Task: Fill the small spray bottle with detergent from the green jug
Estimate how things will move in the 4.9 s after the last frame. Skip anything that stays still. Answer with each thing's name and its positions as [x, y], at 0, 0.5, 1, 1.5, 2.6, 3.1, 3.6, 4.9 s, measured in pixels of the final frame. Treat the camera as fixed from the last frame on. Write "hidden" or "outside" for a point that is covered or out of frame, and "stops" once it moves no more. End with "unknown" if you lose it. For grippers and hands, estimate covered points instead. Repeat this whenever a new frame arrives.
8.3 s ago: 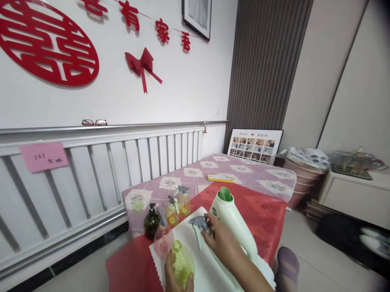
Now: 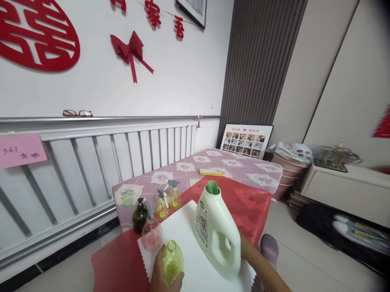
pale green detergent jug: [217, 234] [217, 234] [218, 230] [219, 226] hidden hidden [221, 252] [218, 244]

